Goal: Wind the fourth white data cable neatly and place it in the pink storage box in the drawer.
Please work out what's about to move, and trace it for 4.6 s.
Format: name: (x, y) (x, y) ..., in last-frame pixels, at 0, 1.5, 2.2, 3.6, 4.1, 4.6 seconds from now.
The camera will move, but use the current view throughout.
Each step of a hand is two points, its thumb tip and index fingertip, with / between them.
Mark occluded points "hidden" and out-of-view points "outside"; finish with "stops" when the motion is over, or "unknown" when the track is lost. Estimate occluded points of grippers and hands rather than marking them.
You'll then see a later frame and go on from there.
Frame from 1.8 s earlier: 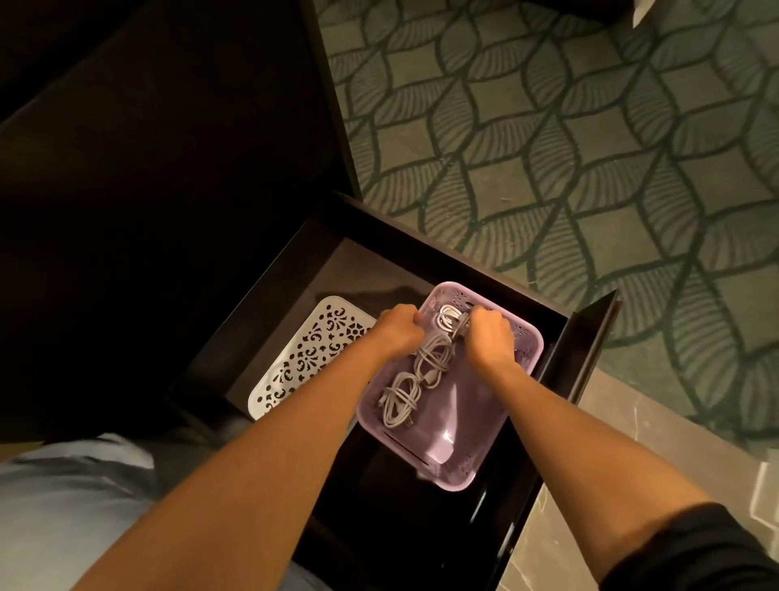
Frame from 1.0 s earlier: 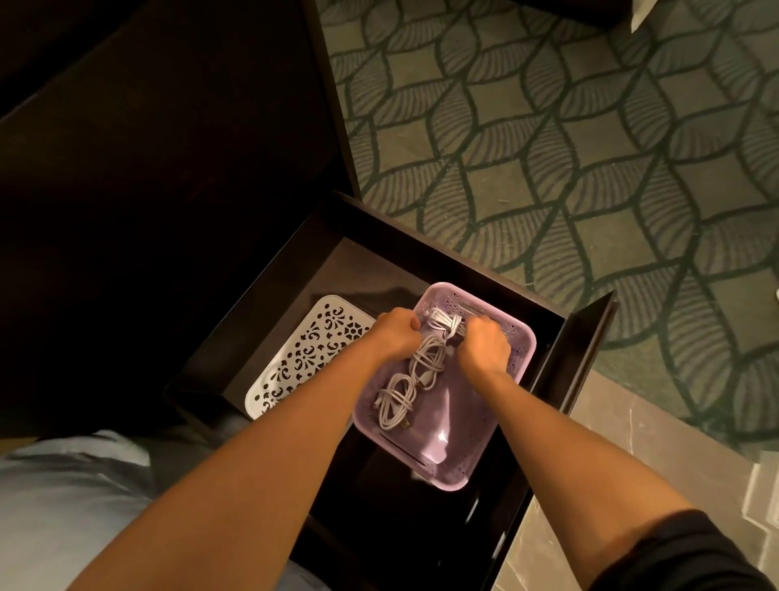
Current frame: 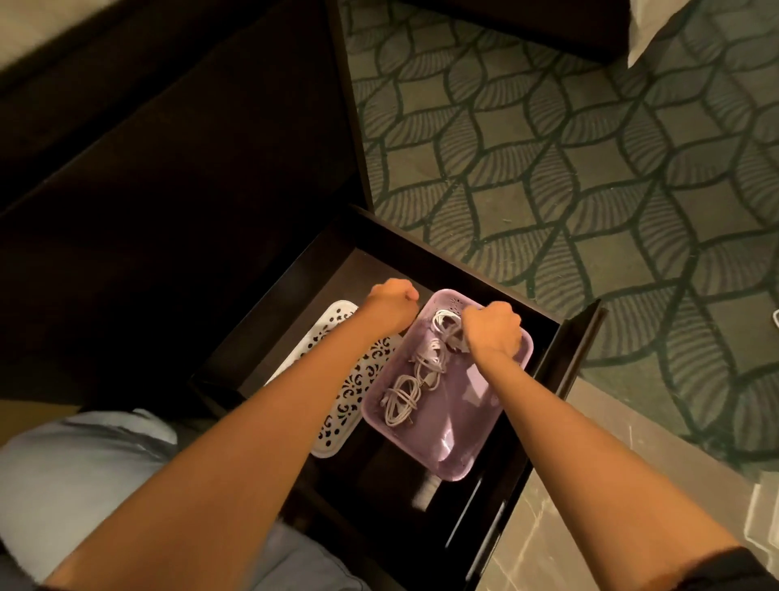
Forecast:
left hand: (406, 302)/(418, 304) outside unknown
right hand: (478, 313)/(477, 318) outside unknown

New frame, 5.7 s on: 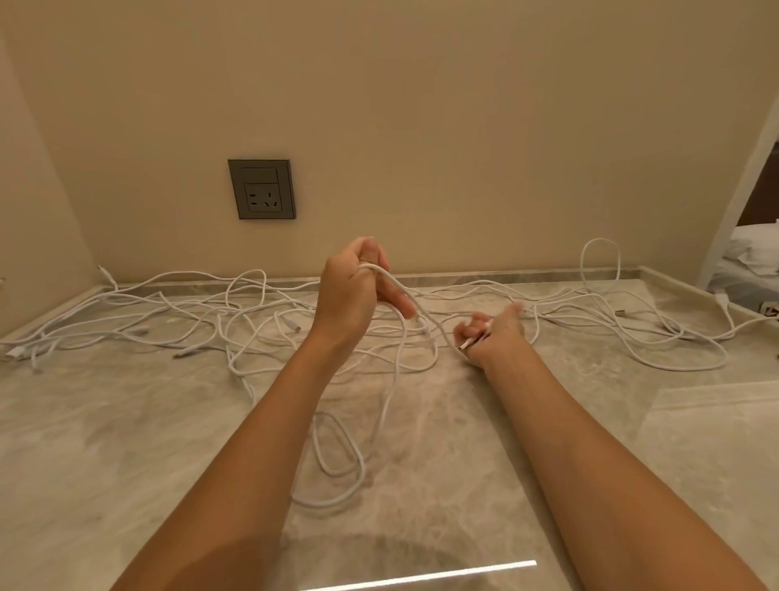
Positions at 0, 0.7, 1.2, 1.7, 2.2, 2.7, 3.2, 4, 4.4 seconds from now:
white data cable: (450, 338) (407, 333) (451, 292) (472, 303) (414, 330) (466, 301) (420, 334) (452, 302) (462, 307)
left hand: (365, 243)/(381, 268) (325, 230)/(348, 249) (403, 336)/(406, 322) (412, 311)/(410, 311) (395, 253)/(385, 277) (427, 341)/(408, 346) (379, 267)/(376, 288) (408, 341)/(390, 350) (371, 286)/(364, 290)
right hand: (522, 295)/(484, 309) (383, 262)/(418, 367) (470, 220)/(416, 253) (437, 247)/(424, 313) (397, 248)/(406, 371) (525, 243)/(467, 263) (405, 258)/(412, 356) (484, 237)/(445, 279) (403, 268)/(424, 339)

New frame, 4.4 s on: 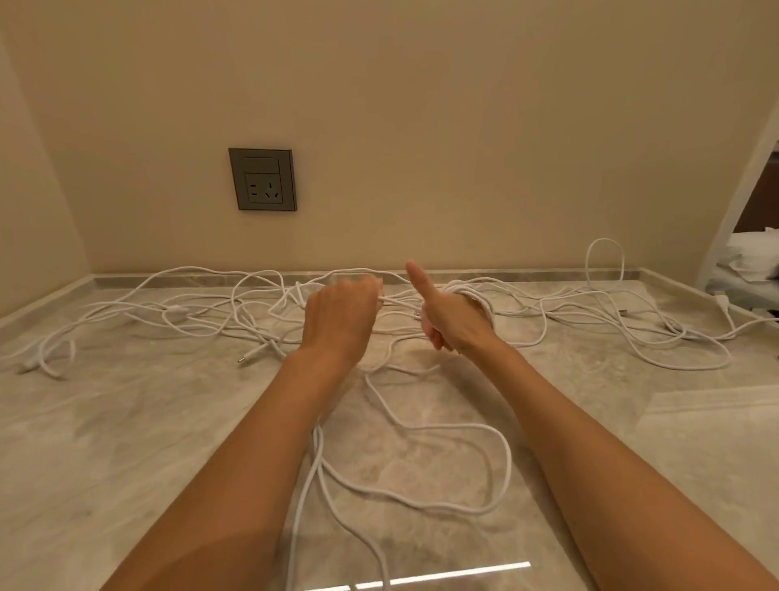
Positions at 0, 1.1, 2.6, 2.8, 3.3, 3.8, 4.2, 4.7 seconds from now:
white data cable: (469, 301) (483, 294) (456, 307) (442, 314) (447, 317) (413, 292) (369, 304) (386, 321)
left hand: (376, 278)/(368, 282) (401, 334)/(404, 326) (380, 268)/(378, 253) (403, 273)/(403, 295) (362, 278)/(385, 215) (415, 253)/(432, 294) (356, 248)/(361, 286) (382, 267)/(388, 308)
right hand: (409, 260)/(429, 333) (498, 232)/(497, 242) (452, 244)/(461, 301) (439, 252)/(438, 303) (433, 268)/(462, 284) unknown

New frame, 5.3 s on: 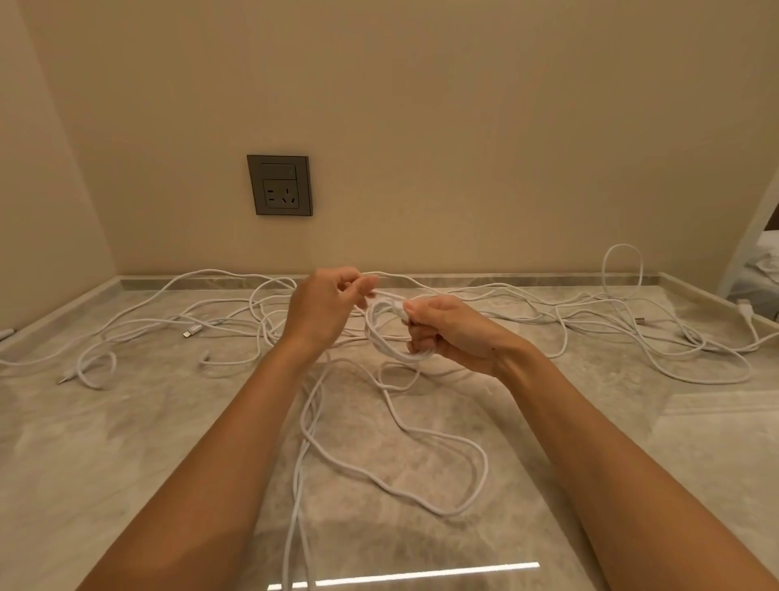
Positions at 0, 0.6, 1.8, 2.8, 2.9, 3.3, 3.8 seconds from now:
white data cable: (392, 327) (427, 292) (388, 320) (425, 300) (411, 310) (389, 320) (431, 283)
left hand: (381, 272)/(375, 295) (404, 313)/(396, 333) (394, 265)/(382, 283) (421, 289)/(406, 295) (413, 268)/(398, 273) (389, 273)/(385, 295) (399, 311)/(392, 325)
right hand: (398, 302)/(405, 321) (439, 276)/(431, 278) (399, 316)/(388, 326) (433, 296)/(441, 317) (426, 306)/(433, 325) (403, 319)/(384, 320) (445, 281)/(433, 279)

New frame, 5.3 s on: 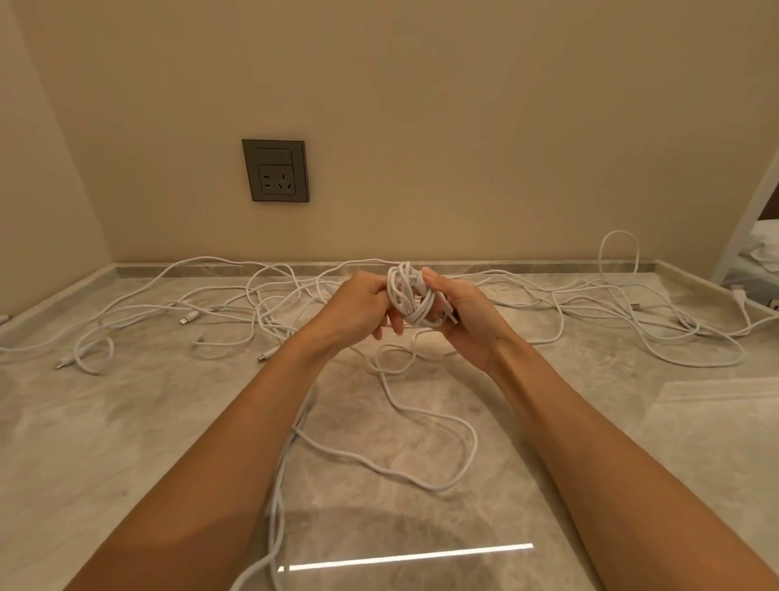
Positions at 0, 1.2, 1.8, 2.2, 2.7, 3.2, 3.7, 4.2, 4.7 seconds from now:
white data cable: (411, 294) (390, 298) (394, 304) (395, 306) (410, 298) (401, 301) (399, 295) (400, 309) (392, 322)
left hand: (394, 292)/(417, 308) (376, 279)/(364, 293) (388, 301)/(378, 310) (385, 295)/(376, 305) (394, 308)/(405, 303) (393, 299)/(386, 298) (381, 298)/(375, 298) (371, 316)/(377, 320) (384, 289)/(390, 302)
right hand: (417, 270)/(396, 291) (377, 280)/(369, 292) (393, 294)/(378, 304) (401, 296)/(386, 293) (414, 286)/(399, 285) (385, 314)/(384, 291) (405, 286)/(386, 279) (396, 316)/(391, 280) (392, 328)/(394, 283)

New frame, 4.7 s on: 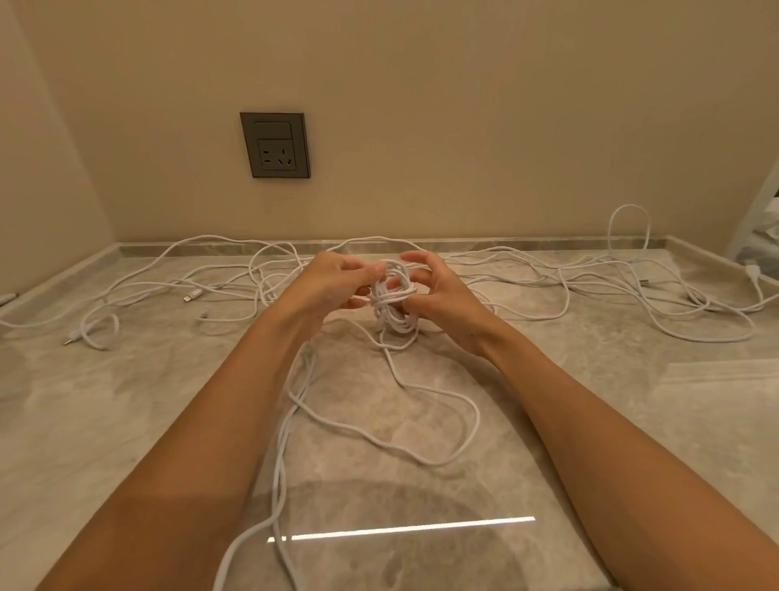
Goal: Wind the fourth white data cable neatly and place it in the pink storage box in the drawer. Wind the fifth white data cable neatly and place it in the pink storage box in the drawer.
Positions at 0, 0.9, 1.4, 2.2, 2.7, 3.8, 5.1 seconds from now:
white data cable: (394, 296) (431, 261) outside outside outside outside hidden
white data cable: (403, 385) (403, 385) hidden hidden hidden hidden (353, 344)
left hand: (386, 264)/(392, 277) (413, 246)/(414, 236) (654, 370)/(662, 346) outside outside outside (287, 323)/(296, 317)
right hand: (394, 303)/(396, 258) (434, 270)/(430, 262) (698, 382)/(697, 385) outside outside outside (379, 336)/(377, 338)

